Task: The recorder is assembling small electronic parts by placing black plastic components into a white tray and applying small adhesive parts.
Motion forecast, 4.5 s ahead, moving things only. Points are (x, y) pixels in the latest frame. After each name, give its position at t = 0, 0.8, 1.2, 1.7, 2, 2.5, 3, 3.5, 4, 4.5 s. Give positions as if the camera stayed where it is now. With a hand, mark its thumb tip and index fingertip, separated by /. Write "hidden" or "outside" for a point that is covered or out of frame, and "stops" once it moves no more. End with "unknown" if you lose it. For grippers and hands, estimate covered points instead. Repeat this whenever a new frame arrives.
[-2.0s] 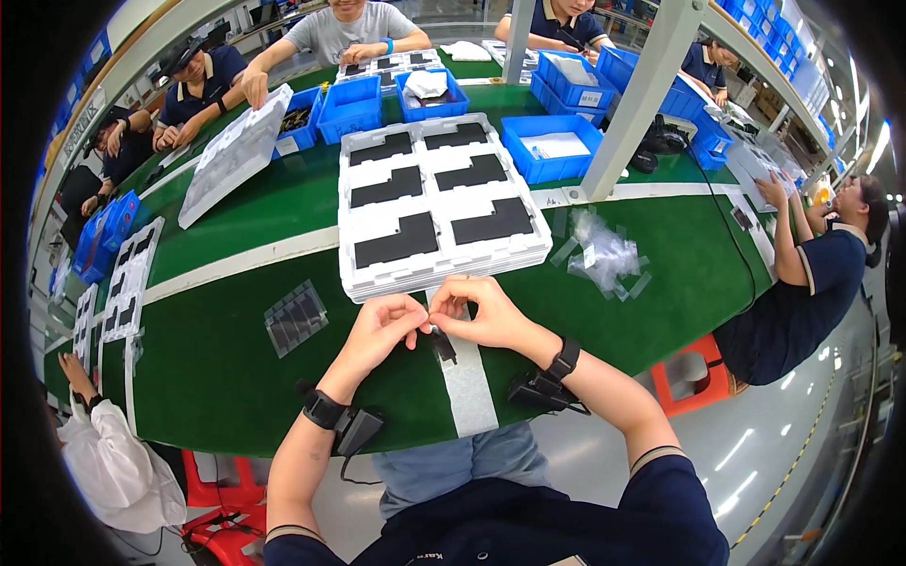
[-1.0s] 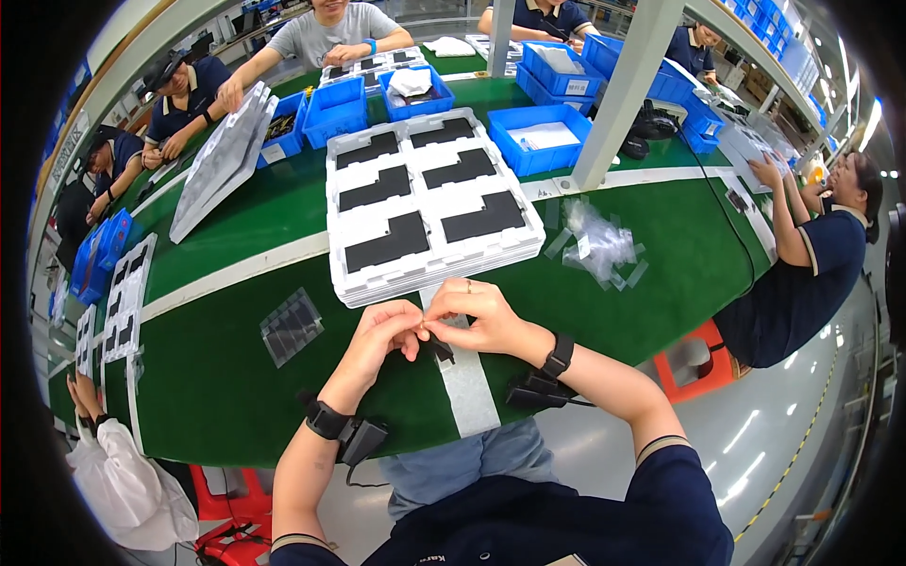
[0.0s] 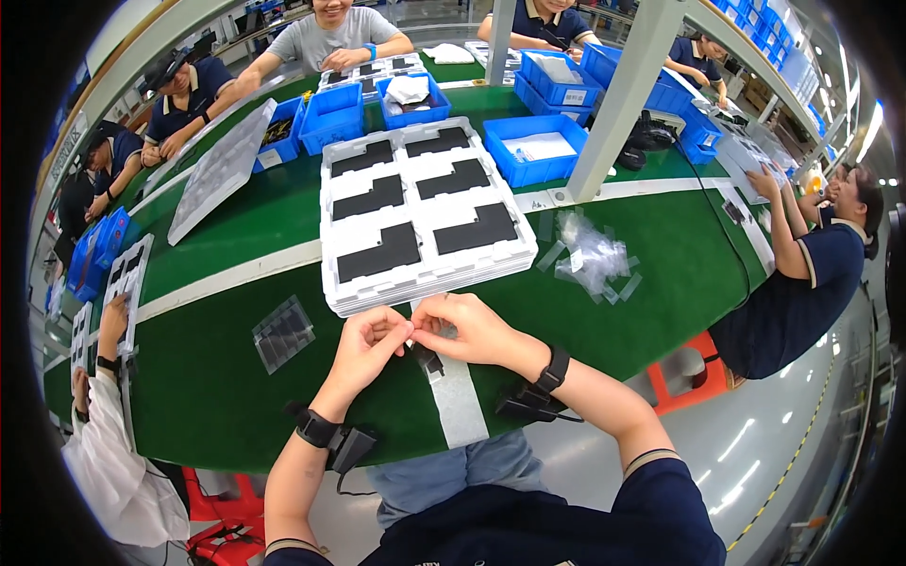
small black adhesive strip: (411, 337) (413, 338) (410, 341) (406, 343) (409, 316) (408, 337) (404, 324) (411, 317) (406, 323) (404, 314)
small clear backing film: hidden (418, 361) (417, 366) (413, 368) (415, 345) (413, 358) (405, 336) (413, 324) (408, 335) (408, 323)
left hand: (408, 322)/(409, 332) (410, 325)/(416, 338) (409, 323)/(415, 342) (408, 323)/(411, 347) (403, 317)/(411, 336) (406, 320)/(411, 339) (395, 308)/(404, 327) (408, 314)/(414, 326) (401, 312)/(406, 329) (393, 306)/(402, 317)
right hand: (416, 337)/(420, 328) (416, 342)/(422, 343) (415, 342)/(418, 339) (413, 344)/(422, 341) (413, 324)/(424, 330) (416, 342)/(422, 341) (412, 345)/(418, 340) (416, 321)/(421, 323) (418, 334)/(419, 331) (426, 307)/(416, 307)

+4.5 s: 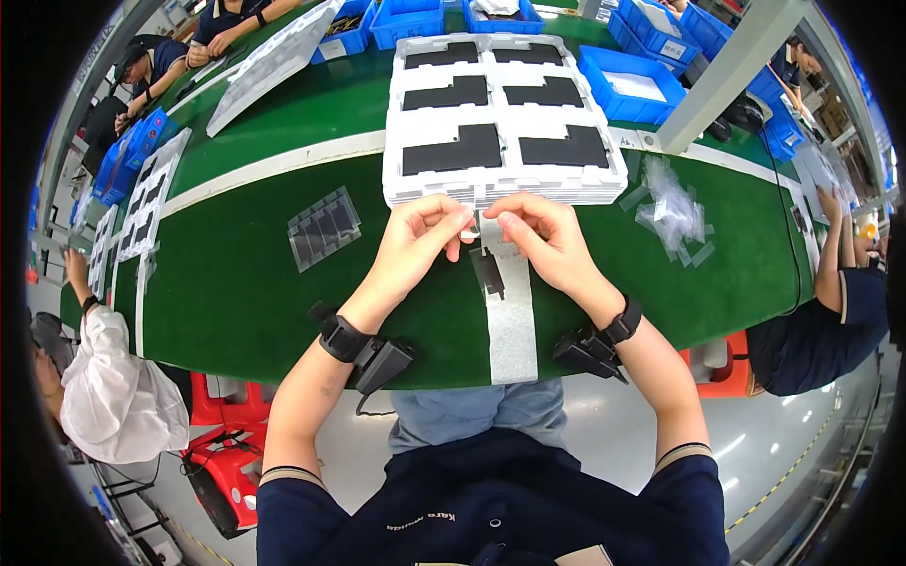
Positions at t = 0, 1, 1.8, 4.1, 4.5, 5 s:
black L-shaped plastic plate: (529, 55) (529, 55) (529, 55) (529, 55) (536, 59) (505, 83)
small black adhesive strip: (476, 222) (485, 253) hidden hidden hidden hidden
small clear backing film: (477, 233) (498, 213) (666, 231) hidden hidden hidden
left hand: (465, 211)/(471, 225) (484, 245)/(482, 254) (488, 248)/(485, 256) (506, 278)/(493, 262) (506, 281)/(495, 266) (504, 254)/(486, 249)
right hand: (501, 219)/(489, 217) (505, 218)/(499, 196) (668, 239)/(675, 211) (543, 61)/(547, 46) (556, 57)/(551, 36) (566, 98)/(569, 82)

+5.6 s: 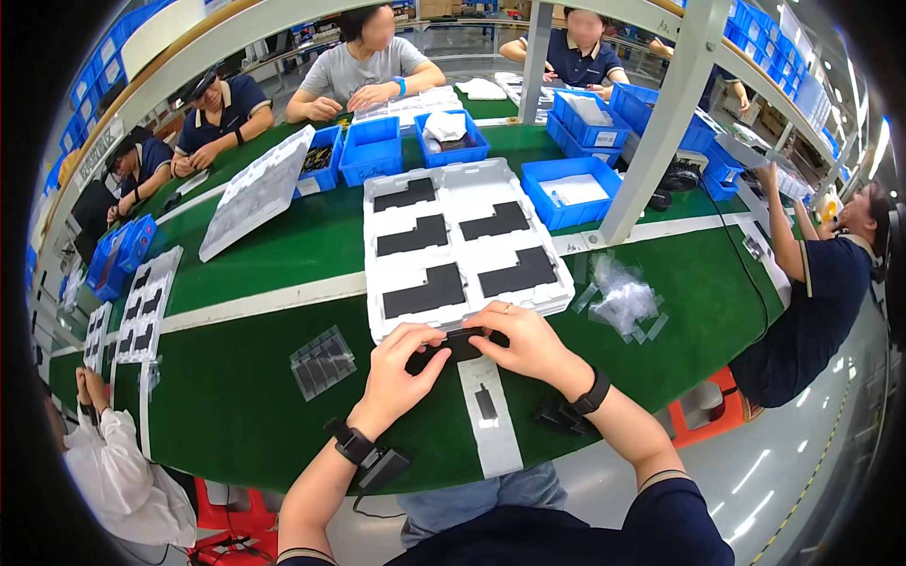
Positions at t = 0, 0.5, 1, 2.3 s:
left hand: (445, 353)/(441, 335) (423, 348)/(419, 348) (429, 347)/(420, 338) (423, 343)/(421, 326)
right hand: (477, 340)/(469, 324) (464, 351)/(456, 341) (466, 354)/(456, 342) (464, 349)/(463, 339)

